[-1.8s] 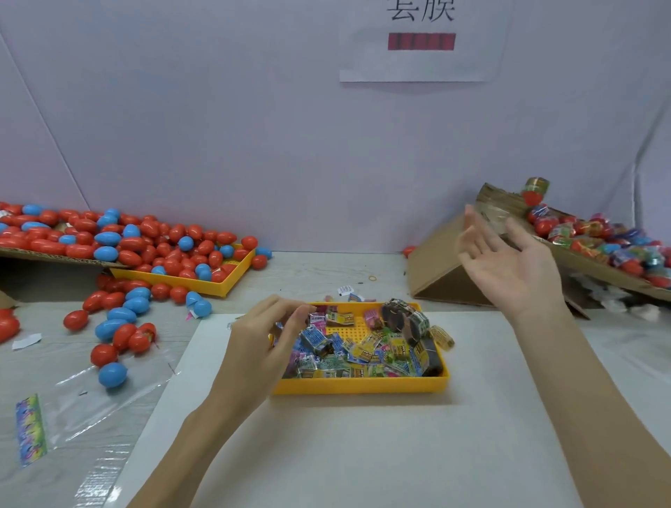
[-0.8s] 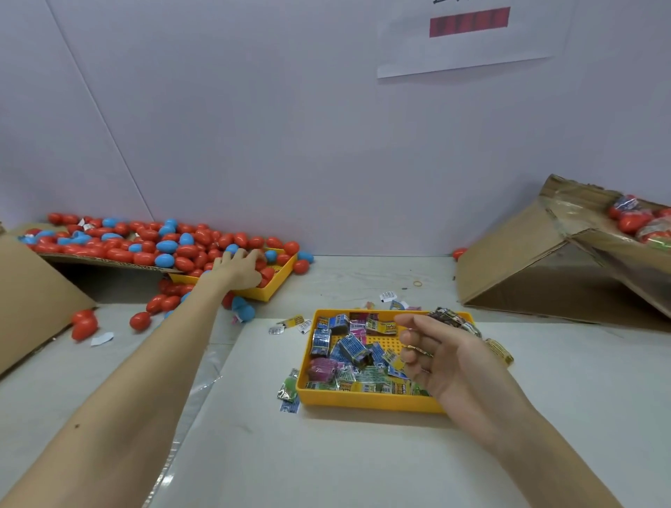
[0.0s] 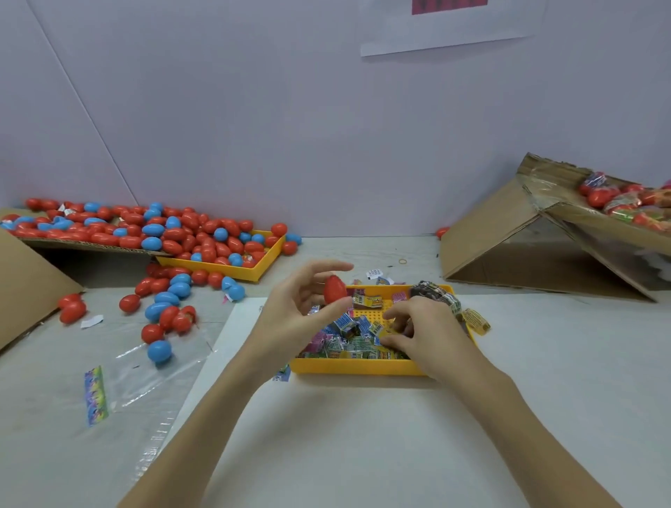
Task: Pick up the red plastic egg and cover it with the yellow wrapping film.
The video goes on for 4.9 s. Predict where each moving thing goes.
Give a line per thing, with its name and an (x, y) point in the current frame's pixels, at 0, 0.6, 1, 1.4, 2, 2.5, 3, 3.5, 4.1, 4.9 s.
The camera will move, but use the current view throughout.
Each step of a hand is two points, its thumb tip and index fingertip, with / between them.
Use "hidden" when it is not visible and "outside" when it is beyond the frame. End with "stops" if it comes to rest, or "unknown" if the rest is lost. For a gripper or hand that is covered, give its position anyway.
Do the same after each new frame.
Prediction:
red plastic egg: (334, 290) (349, 311) (355, 310) (354, 318) (354, 327) (354, 323) (355, 318) (357, 320) (349, 313) (351, 315)
yellow wrapping film: (386, 334) (379, 314) (376, 313) (375, 312) (367, 312) (370, 309) (371, 305) (369, 301) (361, 298) (372, 301)
left hand: (352, 301)/(348, 268) (337, 299)/(356, 297) (348, 302)/(361, 295) (355, 321)/(362, 291) (361, 331)/(375, 302) (356, 326)/(374, 293) (356, 318)/(360, 298) (359, 322)/(363, 298) (353, 313)/(355, 294) (357, 315)/(356, 298)
right hand: (377, 332)/(380, 310) (380, 309)/(383, 318) (380, 308)/(375, 309) (381, 298)/(376, 308) (369, 316)/(367, 319) (373, 313)/(375, 312) (376, 307)/(371, 316) (373, 301)/(368, 305) (369, 310)/(363, 301) (384, 295)/(376, 308)

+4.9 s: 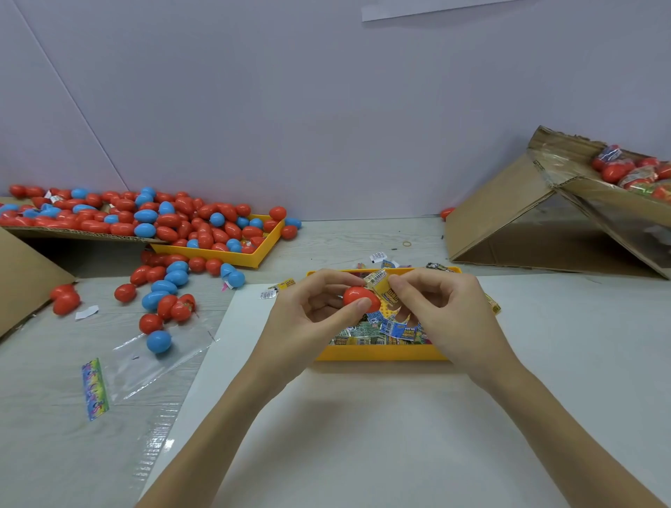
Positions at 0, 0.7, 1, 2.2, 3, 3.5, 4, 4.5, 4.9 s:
yellow wrapping film: (382, 285) (383, 291) (383, 293) (377, 294) (379, 295) (379, 296) (385, 298) (380, 301) (380, 302)
left hand: (368, 299)/(365, 281) (372, 306)/(373, 283) (379, 314)/(376, 294) (366, 303)/(369, 288) (369, 310)/(373, 289) (374, 309)/(374, 288) (365, 297)/(371, 285) (360, 296)/(371, 277) (359, 296)/(370, 279)
right hand: (393, 279)/(385, 292) (392, 279)/(382, 293) (388, 288)/(379, 294) (380, 295)/(375, 299) (385, 299)/(378, 294) (381, 296)/(380, 296) (388, 290)/(379, 301) (382, 296)/(375, 305) (384, 295)/(377, 306)

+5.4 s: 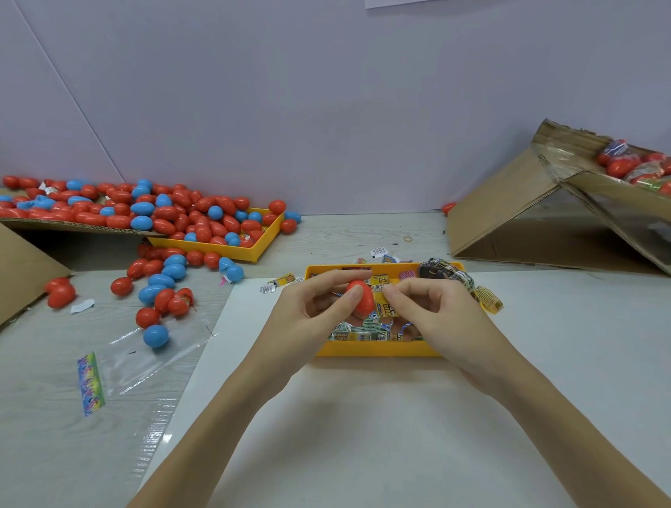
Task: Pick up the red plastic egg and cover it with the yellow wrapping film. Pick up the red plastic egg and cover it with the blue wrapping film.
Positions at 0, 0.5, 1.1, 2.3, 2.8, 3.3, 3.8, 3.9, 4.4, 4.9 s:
red plastic egg: (361, 299) (360, 298) (358, 298) (373, 298) (456, 211) hidden hidden hidden hidden hidden
yellow wrapping film: (382, 299) (381, 299) (377, 302) (372, 295) (456, 211) hidden hidden hidden hidden hidden
left hand: (359, 286)/(372, 271) (359, 287)/(372, 273) (359, 287)/(370, 273) (349, 284)/(367, 264) (324, 264)/(340, 251) (315, 266)/(327, 266) (231, 231)/(217, 210) (228, 233)/(218, 213) (228, 225)/(235, 203) (305, 277)/(298, 249)
right hand: (385, 287)/(379, 309) (384, 288)/(375, 307) (383, 288)/(369, 305) (380, 286)/(354, 305) (467, 208)/(424, 214) (473, 232)/(442, 236) (441, 252)/(407, 263) (441, 252)/(406, 264) (418, 273)/(406, 282) (403, 314)/(398, 313)

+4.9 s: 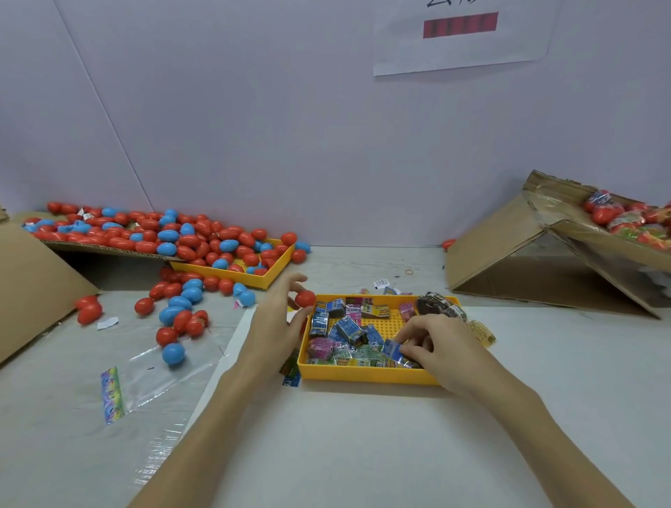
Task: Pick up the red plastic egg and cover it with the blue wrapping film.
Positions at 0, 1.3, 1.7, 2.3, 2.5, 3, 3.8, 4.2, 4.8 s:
red plastic egg: (305, 299) (341, 333) (347, 334) (374, 330) (374, 330) (370, 328) (365, 316) stops
blue wrapping film: (394, 351) (380, 324) (388, 329) (391, 317) (389, 318) (387, 321) (387, 318) (389, 309) (382, 312)
left hand: (312, 304)/(307, 279) (362, 319)/(368, 320) (379, 333)/(381, 319) (374, 328)/(369, 302) (373, 328)/(373, 307) (369, 323)/(376, 309) (371, 322)/(369, 304) stops
right hand: (400, 343)/(395, 342) (408, 307)/(395, 287) (383, 333)/(380, 331) (400, 305)/(392, 319) (397, 308)/(389, 321) (393, 309)/(382, 318) (382, 324)/(382, 309) (390, 315)/(394, 308) (387, 316)/(386, 308)

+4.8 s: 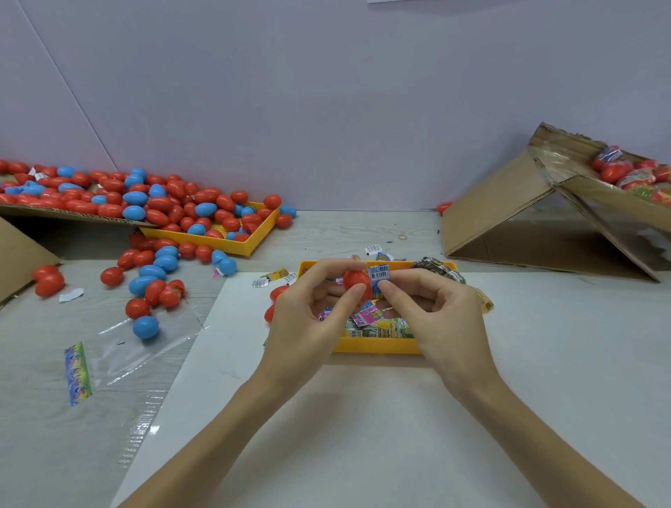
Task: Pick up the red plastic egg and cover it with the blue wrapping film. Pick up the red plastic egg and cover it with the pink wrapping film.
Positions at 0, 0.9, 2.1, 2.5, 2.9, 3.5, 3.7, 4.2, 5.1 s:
red plastic egg: (358, 285) (361, 283) (382, 301) (394, 281) (647, 183) (626, 287) (626, 287) hidden hidden
blue wrapping film: (379, 279) (377, 287) (381, 300) (392, 278) (646, 186) (632, 283) (632, 283) hidden hidden
red plastic egg: (279, 293) (279, 293) (279, 293) (280, 290) (281, 288) (274, 270) (289, 266) (299, 275) (299, 262)
left hand: (361, 287)/(362, 265) (364, 297)/(359, 249) (365, 292)/(373, 265) (322, 256)/(331, 238) (288, 284)/(289, 276) (277, 269)/(281, 259) (296, 263)/(300, 256) (310, 276)/(316, 265) (312, 273)/(313, 245)
right hand: (383, 284)/(382, 275) (379, 287)/(367, 288) (382, 281)/(359, 291) (398, 268)/(373, 291) (491, 225)/(457, 213) (441, 256)/(421, 252) (518, 245)/(499, 239) (577, 294)/(557, 277) (397, 272)/(380, 262)

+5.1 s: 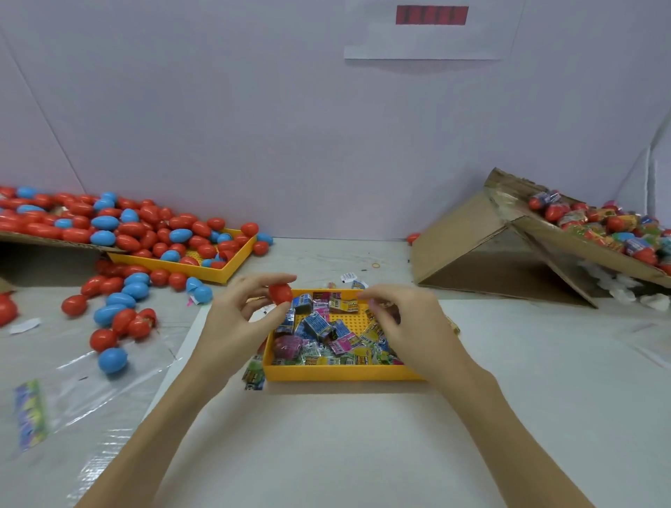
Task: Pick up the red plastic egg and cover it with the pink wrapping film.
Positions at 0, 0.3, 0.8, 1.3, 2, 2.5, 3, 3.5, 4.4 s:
red plastic egg: (280, 292) (287, 298) (306, 310) (295, 325) (307, 326) (337, 326) (340, 328) (334, 323) (331, 316)
pink wrapping film: (343, 344) (341, 343) (343, 325) (335, 318) (343, 327) (354, 315) (354, 315) (351, 311) (345, 307)
left hand: (291, 302)/(294, 276) (298, 305)/(306, 278) (312, 310)/(322, 293) (332, 323)/(329, 321) (335, 322)/(334, 306) (335, 325)/(344, 302) (335, 325)/(346, 309) (333, 317)/(344, 307) (328, 311)/(337, 298)
right hand: (372, 301)/(356, 291) (335, 342)/(338, 319) (349, 323)/(344, 324) (341, 318)/(331, 316) (350, 323)/(346, 325) (360, 303)/(352, 316) (362, 295)/(355, 315) (359, 295)/(350, 312) (349, 309)/(344, 301)

